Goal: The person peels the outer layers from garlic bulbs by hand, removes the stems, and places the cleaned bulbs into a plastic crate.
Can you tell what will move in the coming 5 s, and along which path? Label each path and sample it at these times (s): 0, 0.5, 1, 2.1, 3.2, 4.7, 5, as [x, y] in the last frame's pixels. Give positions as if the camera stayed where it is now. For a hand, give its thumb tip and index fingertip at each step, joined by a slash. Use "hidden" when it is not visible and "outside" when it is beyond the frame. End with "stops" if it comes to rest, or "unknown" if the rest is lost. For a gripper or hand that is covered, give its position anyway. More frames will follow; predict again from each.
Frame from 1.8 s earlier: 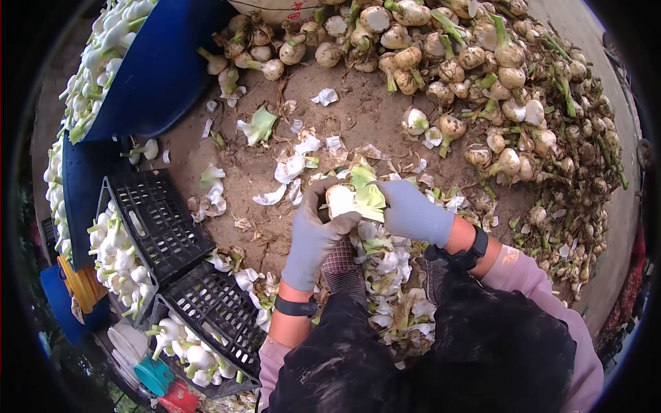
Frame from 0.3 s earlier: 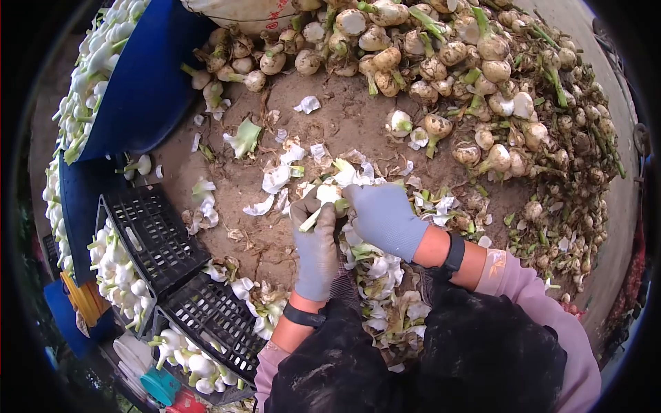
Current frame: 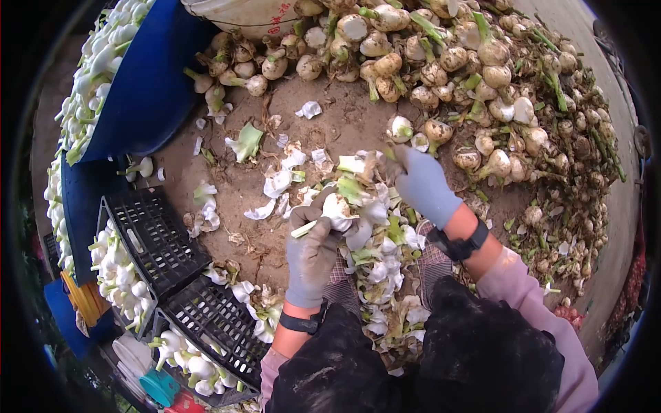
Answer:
garlic bulb with thin pale stem: [337, 211] [347, 213] [54, 84] hidden hidden hidden hidden
whitish garlic bulb with green stem: [400, 129] [400, 129] [400, 129] [343, 218] [282, 243] hidden hidden
garlic bulb with green stem: [438, 133] [438, 133] [438, 133] [438, 133] [438, 133] [333, 231] [330, 235]
left hand: [323, 219]/[323, 215] [339, 228]/[334, 220] [96, 136]/[106, 103] [362, 230]/[343, 198] [249, 255]/[261, 235] [345, 258]/[325, 217] [334, 257]/[326, 227]
right hand: [385, 177]/[388, 168] [386, 174]/[381, 165] [394, 206]/[388, 198] [364, 205]/[368, 206] [379, 296]/[374, 294] [349, 234]/[356, 234] [349, 238]/[353, 241]

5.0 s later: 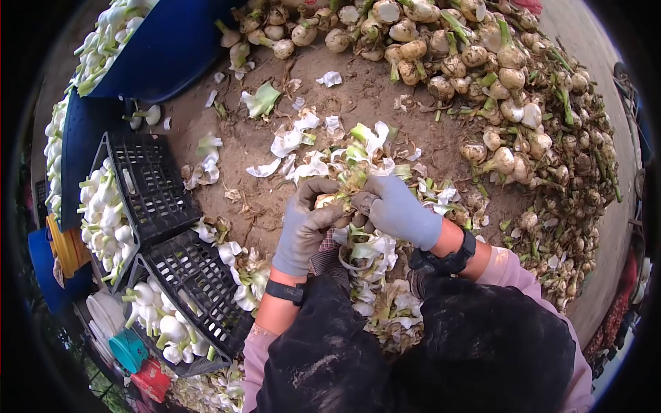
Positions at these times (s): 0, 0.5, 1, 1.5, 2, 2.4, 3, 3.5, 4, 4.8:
garlic bulb with green stem: [330, 203] [326, 193] [331, 193] [315, 193] [332, 203] hidden hidden hidden hidden hidden
garlic bulb with thick green stem: [473, 153] [473, 153] [473, 153] [473, 153] [473, 153] [474, 148] [357, 200] [343, 193] [335, 204] [134, 283]
left hand: [338, 212]/[334, 184] [296, 183]/[325, 172] [341, 194]/[325, 169] [290, 184]/[295, 170] [301, 205]/[298, 185] [114, 286]/[105, 271] [375, 212]/[365, 163] [352, 203]/[349, 167] [329, 180]/[326, 165] [122, 285]/[115, 273]
right hand: [356, 197]/[358, 204] [360, 185]/[361, 174] [352, 206]/[345, 196] [371, 232]/[370, 216] [378, 205]/[379, 193] [469, 167]/[463, 149] [375, 187]/[378, 175] [377, 188]/[376, 180] [359, 211]/[357, 202] [366, 192]/[360, 177]

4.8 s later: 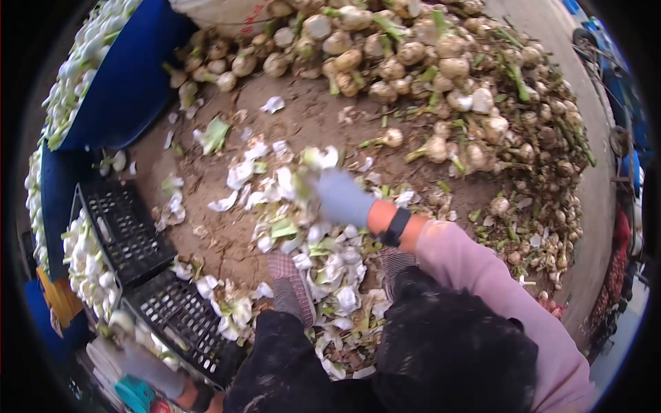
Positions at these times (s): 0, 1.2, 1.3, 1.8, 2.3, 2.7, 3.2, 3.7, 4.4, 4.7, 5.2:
garlic bulb with tapered neck: [435, 149] [317, 217] [316, 211] [293, 215] [262, 215] hidden hidden hidden hidden hidden hidden
large garlic bulb with green stem: [495, 128] [495, 128] [495, 128] [495, 128] [495, 128] [493, 127] [433, 160] [309, 214] [288, 226] [285, 232] [280, 214]
left hand: [111, 327]/[104, 317] [325, 230]/[311, 191] [315, 221]/[301, 186] [271, 198]/[281, 188] [231, 211]/[254, 196] [118, 306]/[112, 293] [326, 224]/[307, 181] [315, 229]/[299, 188] [269, 197]/[274, 189] [265, 210]/[278, 206] [275, 217]/[265, 205]
right hand: [319, 211]/[312, 197] [329, 207]/[340, 207] [339, 211]/[344, 203] [316, 221]/[314, 217] [364, 280]/[359, 277] [460, 151]/[464, 124] [451, 155]/[448, 138] [317, 199]/[332, 206] [318, 226]/[308, 213] [341, 223]/[336, 209] [298, 206]/[297, 194]

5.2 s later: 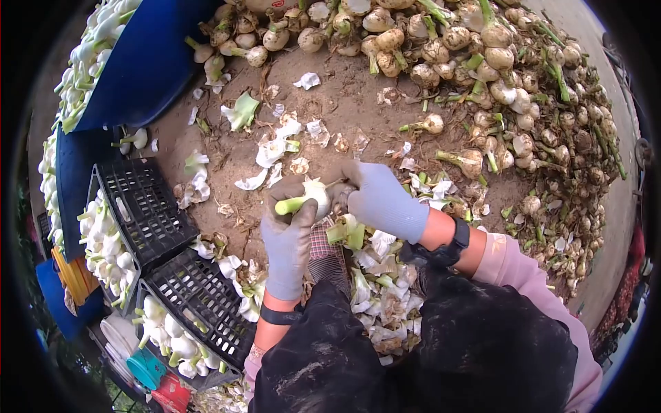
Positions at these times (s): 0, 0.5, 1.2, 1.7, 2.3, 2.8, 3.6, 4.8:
large garlic bulb with green stem: [315, 198] [318, 192] [279, 193] [260, 242] hidden hidden hidden hidden
garlic bulb with long stem: [470, 163] [470, 163] [470, 163] [470, 163] [388, 165] [344, 199] [338, 211] hidden
small garlic bulb with slender stem: [433, 124] [433, 124] [433, 124] [433, 124] [433, 124] [433, 124] [433, 124] [347, 187]
left hand: [311, 201]/[300, 188] [318, 206]/[302, 192] [247, 216]/[253, 191] [225, 261]/[224, 246] [354, 216]/[337, 164] [355, 209]/[341, 168] [332, 190]/[332, 185] [353, 197]/[341, 165]
right hand: [336, 190]/[334, 178] [348, 186]/[339, 177] [400, 165]/[396, 164] [326, 224]/[310, 211] [414, 176]/[408, 159] [357, 186]/[368, 189] [361, 209]/[355, 199] [366, 174]/[372, 176]

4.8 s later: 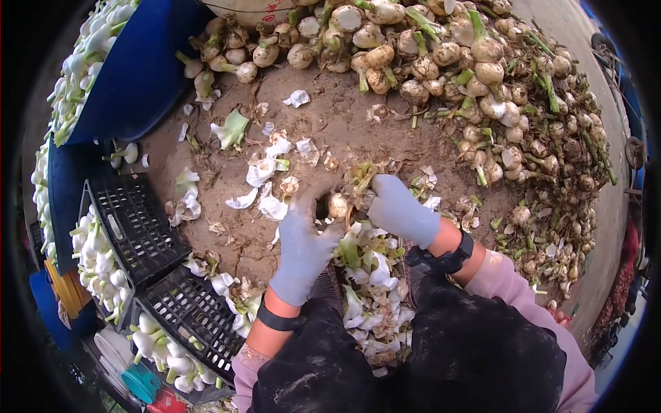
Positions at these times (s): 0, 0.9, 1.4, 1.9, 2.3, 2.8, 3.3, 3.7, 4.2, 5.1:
small garlic bulb with slender stem: [338, 205] [324, 216] [317, 208] [322, 216] [323, 217] [327, 210] [307, 214] [294, 214] hidden hidden
left hand: [344, 219]/[331, 187] [309, 209]/[329, 195] [323, 216]/[305, 188] [335, 225]/[319, 191] [335, 228]/[320, 195] [315, 219]/[320, 199] [283, 215]/[304, 206] [270, 214]/[286, 207] [153, 102]/[186, 79] [379, 231]/[373, 195]
right hand: [356, 195]/[362, 196] [363, 212]/[371, 206] [349, 226]/[347, 221] [377, 206]/[377, 194] [370, 188]/[380, 185] [357, 201]/[368, 195] [354, 217]/[355, 195] [369, 221]/[370, 215] [401, 229]/[391, 213] [383, 195]/[386, 201]

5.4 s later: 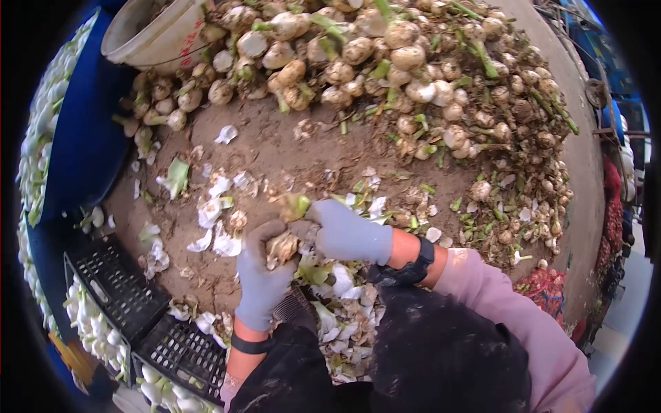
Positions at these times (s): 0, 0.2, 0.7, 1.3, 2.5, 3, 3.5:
plump garlic bulb with green stem: [282, 248] [267, 242] [256, 243] [205, 284] hidden hidden hidden
small garlic bulb with green stem: [423, 151] [423, 151] hidden hidden [350, 203] [290, 234] [289, 228]
left hand: [293, 260]/[274, 227] [275, 258]/[252, 217] [242, 238]/[255, 224] [179, 284]/[194, 264] [322, 239]/[310, 207] [301, 244]/[282, 219] [280, 247]/[264, 220]
right hand: [293, 230]/[301, 229] [298, 228]/[300, 220] [282, 255]/[272, 250] [337, 287]/[336, 279] [382, 193]/[374, 184] [297, 225]/[305, 238] [284, 238]/[277, 230]

